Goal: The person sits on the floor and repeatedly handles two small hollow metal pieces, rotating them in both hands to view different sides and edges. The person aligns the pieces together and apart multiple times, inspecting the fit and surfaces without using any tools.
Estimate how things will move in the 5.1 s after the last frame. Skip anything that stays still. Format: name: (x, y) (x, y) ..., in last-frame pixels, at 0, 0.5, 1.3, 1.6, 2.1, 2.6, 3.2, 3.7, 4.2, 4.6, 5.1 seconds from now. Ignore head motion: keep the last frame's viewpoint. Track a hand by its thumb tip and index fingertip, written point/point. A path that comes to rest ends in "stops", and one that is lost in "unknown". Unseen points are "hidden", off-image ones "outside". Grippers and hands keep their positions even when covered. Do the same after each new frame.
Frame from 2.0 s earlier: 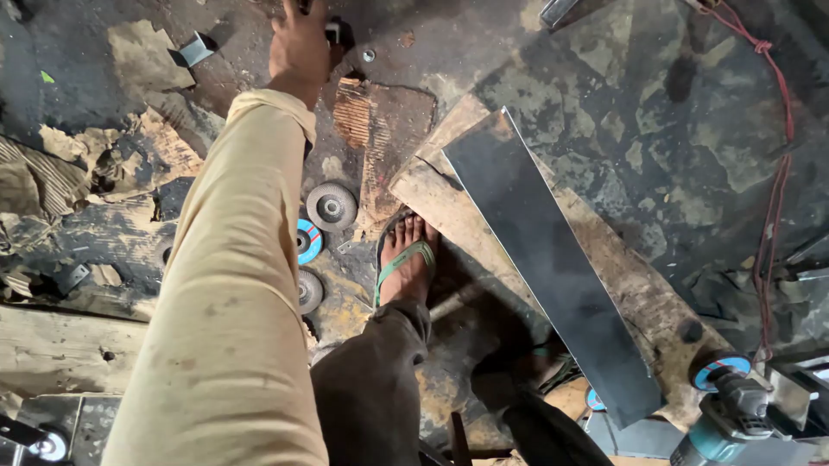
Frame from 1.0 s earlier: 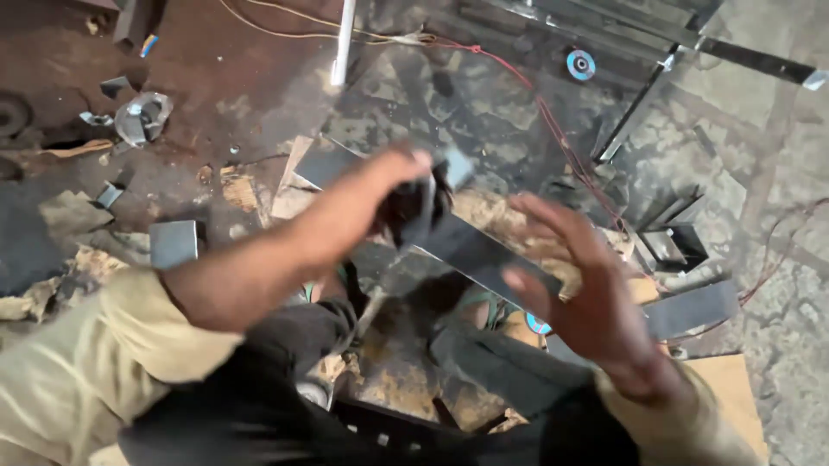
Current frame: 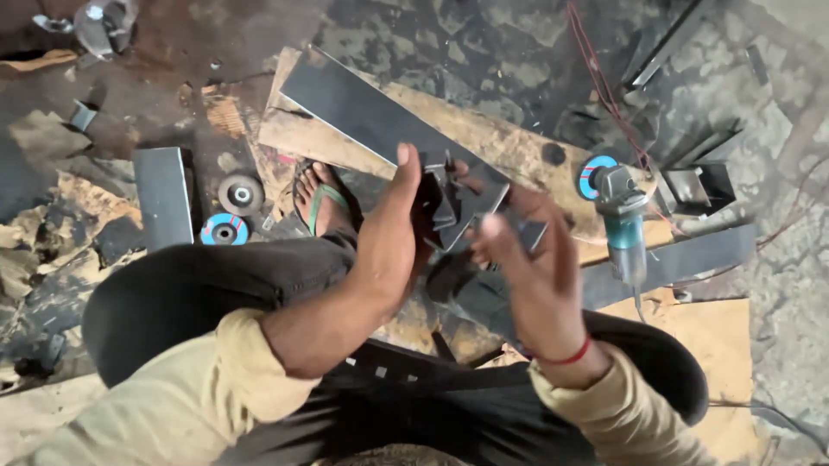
small hollow metal piece: (440, 201) (445, 202) (429, 195) (403, 158) (450, 189) (453, 187) (440, 179) (454, 185) (471, 187) (472, 192) (465, 197)
small hollow metal piece: (514, 230) (507, 228) (538, 228) (576, 198) (507, 210) (507, 214) (494, 231) (514, 222) (508, 226) (507, 228) (499, 226)
left hand: (399, 156)/(463, 175) (447, 183)/(462, 174) (424, 169)/(444, 157) (392, 148)/(416, 122) (460, 189)/(467, 166) (458, 198)/(462, 170) (451, 179)/(452, 158) (415, 155)/(457, 145) (456, 193)/(461, 158) (457, 191)/(473, 165) (462, 190)/(477, 167)
right hand: (486, 232)/(496, 200) (473, 237)/(499, 198) (512, 227)/(526, 195) (576, 200)/(576, 187) (477, 216)/(492, 188) (487, 218)/(489, 200) (490, 218)/(478, 212) (488, 222)/(490, 195) (487, 220)/(493, 196) (490, 215)/(486, 200) (481, 216)/(477, 203)

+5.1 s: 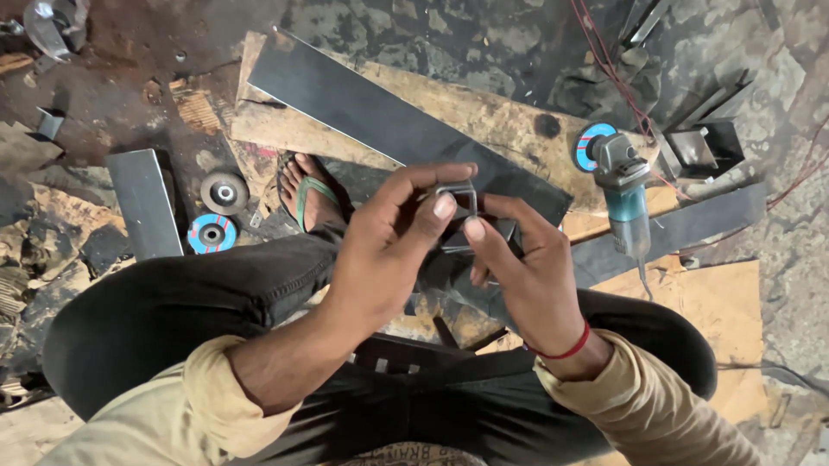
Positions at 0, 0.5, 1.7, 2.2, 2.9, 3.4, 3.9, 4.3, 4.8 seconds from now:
small hollow metal piece: (452, 211) (445, 212) (439, 223) (409, 208) (417, 212) (423, 230) (421, 238) (429, 246) (434, 246)
small hollow metal piece: (492, 236) (486, 237) (483, 245) (499, 238) (485, 220) (452, 228) (437, 237) (439, 246) (441, 254)
left hand: (448, 206)/(463, 177) (438, 198)/(450, 170) (400, 177)/(456, 185) (365, 168)/(416, 156) (380, 173)/(422, 158) (406, 186)/(442, 181) (406, 179)/(447, 181) (419, 183)/(463, 193) (436, 201)/(461, 194)
right hand: (472, 228)/(468, 211) (461, 243)/(465, 211) (449, 257)/(451, 217) (473, 236)/(486, 205) (476, 243)/(504, 187) (443, 262)/(472, 193) (436, 275)/(462, 194) (427, 276)/(459, 207) (440, 298)/(481, 196)

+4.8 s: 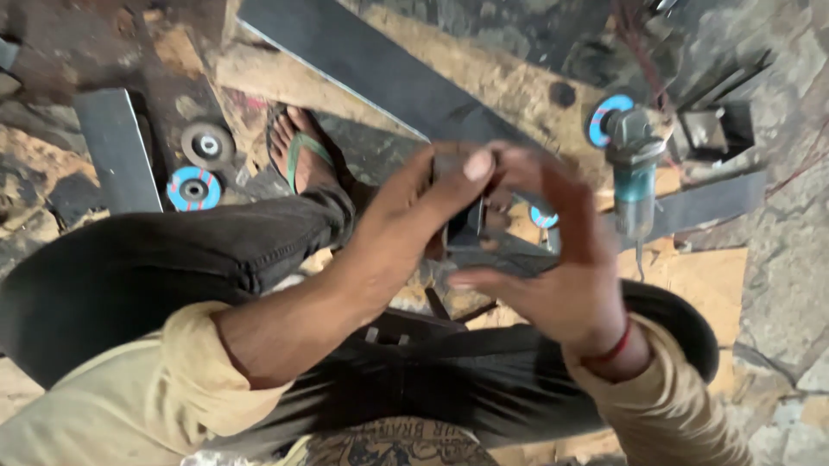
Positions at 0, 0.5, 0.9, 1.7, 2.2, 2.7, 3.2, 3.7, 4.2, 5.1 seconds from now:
small hollow metal piece: (459, 214) (420, 103) (508, 179) (442, 133) (447, 190) (469, 209) (468, 212) (464, 206) (474, 223) (488, 218)
small hollow metal piece: (466, 223) (427, 111) (439, 130) (457, 159) (453, 207) (479, 211) (475, 214) (469, 208) (484, 225) (506, 221)
left hand: (471, 160)/(490, 155) (374, 88)/(413, 60) (543, 207)/(535, 162) (449, 99)/(465, 67) (440, 141)/(460, 139) (447, 150)/(476, 151) (451, 159)/(476, 154) (447, 150)/(469, 164) (464, 167)/(483, 191) (470, 164)/(490, 164)
right hand: (465, 273)/(526, 158) (393, 198)/(389, 189) (357, 185)/(352, 177) (502, 158)/(499, 157) (534, 208)/(559, 215) (506, 212)/(525, 223) (498, 214)/(511, 210) (465, 253)/(503, 210) (453, 268)/(489, 165) (467, 258)/(506, 164)

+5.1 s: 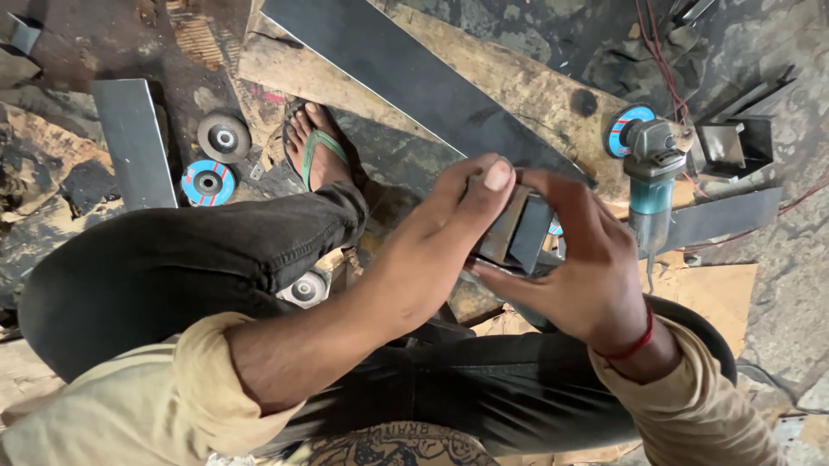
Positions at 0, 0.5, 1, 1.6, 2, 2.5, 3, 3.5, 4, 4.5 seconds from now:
small hollow metal piece: (503, 229) (495, 230) (496, 235) (489, 230) (484, 221) (495, 222) (492, 231) (502, 209) (498, 212) (497, 200)
small hollow metal piece: (521, 233) (542, 245) (526, 250) (521, 237) (520, 229) (536, 236) (530, 243) (531, 219) (524, 223) (531, 209)
left hand: (490, 175)/(505, 174) (558, 249)/(540, 179) (515, 205)/(520, 169) (475, 164)/(510, 174) (499, 196)/(503, 169) (521, 218)/(505, 145) (505, 206)/(517, 158) (541, 258)/(501, 156) (534, 277)/(500, 162) (527, 259)/(512, 166)
right hand: (478, 269)/(523, 176) (480, 281)/(557, 184) (471, 276)/(539, 190) (472, 274)/(536, 173) (473, 275)/(521, 166) (484, 269)/(531, 175) (467, 281)/(531, 180) (512, 230)/(535, 177) (517, 245)/(531, 164) (515, 234)/(547, 155)

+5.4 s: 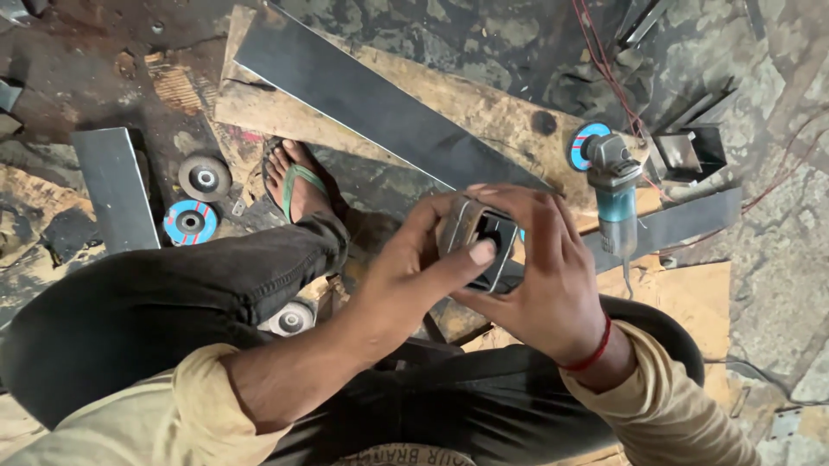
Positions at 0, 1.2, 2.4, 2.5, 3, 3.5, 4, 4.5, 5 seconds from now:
small hollow metal piece: (461, 236) (432, 266) (430, 276) (429, 277) (428, 280) (433, 290) (435, 292) (426, 260) (437, 256)
small hollow metal piece: (488, 246) (457, 271) (468, 280) (468, 280) (469, 282) (475, 282) (476, 286) (453, 265) (461, 256)
left hand: (480, 252)/(478, 212) (406, 195)/(443, 223) (407, 185)/(464, 210) (405, 187)/(465, 212) (422, 196)/(475, 228) (436, 213)/(477, 249) (434, 213)/(475, 262) (387, 167)/(437, 210) (408, 178)/(451, 235)
right hand: (453, 279)/(494, 193) (422, 291)/(447, 215) (427, 315)/(467, 223) (425, 328)/(467, 223) (429, 341)/(461, 234) (463, 317)/(456, 235) (457, 313)/(465, 224) (423, 303)/(447, 212) (439, 295)/(451, 208)

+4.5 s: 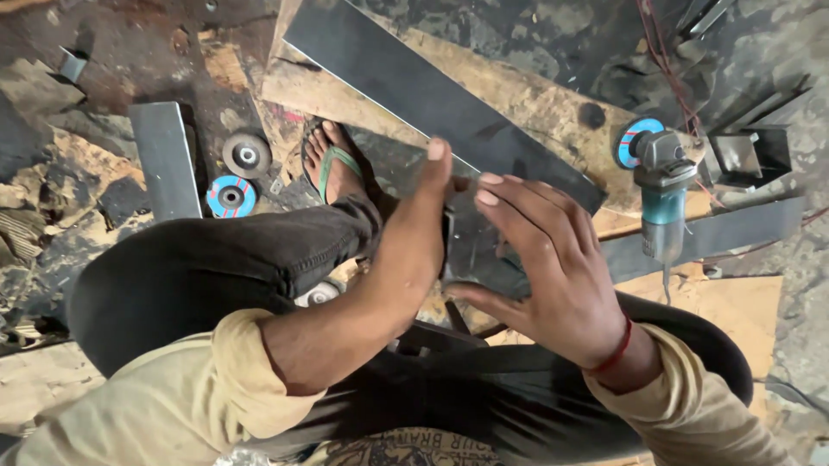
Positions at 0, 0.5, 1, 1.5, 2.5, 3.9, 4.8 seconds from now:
small hollow metal piece: (460, 246) (473, 242) (535, 192) (511, 253) (483, 270) (480, 263) (484, 238)
small hollow metal piece: (490, 252) (497, 244) (566, 198) (517, 259) (493, 274) (487, 266) (498, 244)
left hand: (430, 147)/(473, 196) (451, 161)/(485, 223) (463, 166)/(511, 194) (466, 167)/(516, 220) (460, 166)/(506, 227) (464, 177)/(504, 206) (504, 205)/(497, 196)
right hand: (456, 288)/(492, 196) (472, 282)/(493, 194) (586, 225)/(537, 162) (493, 270)/(543, 190) (461, 301)/(507, 221) (456, 298)/(491, 206) (478, 282)/(503, 190)

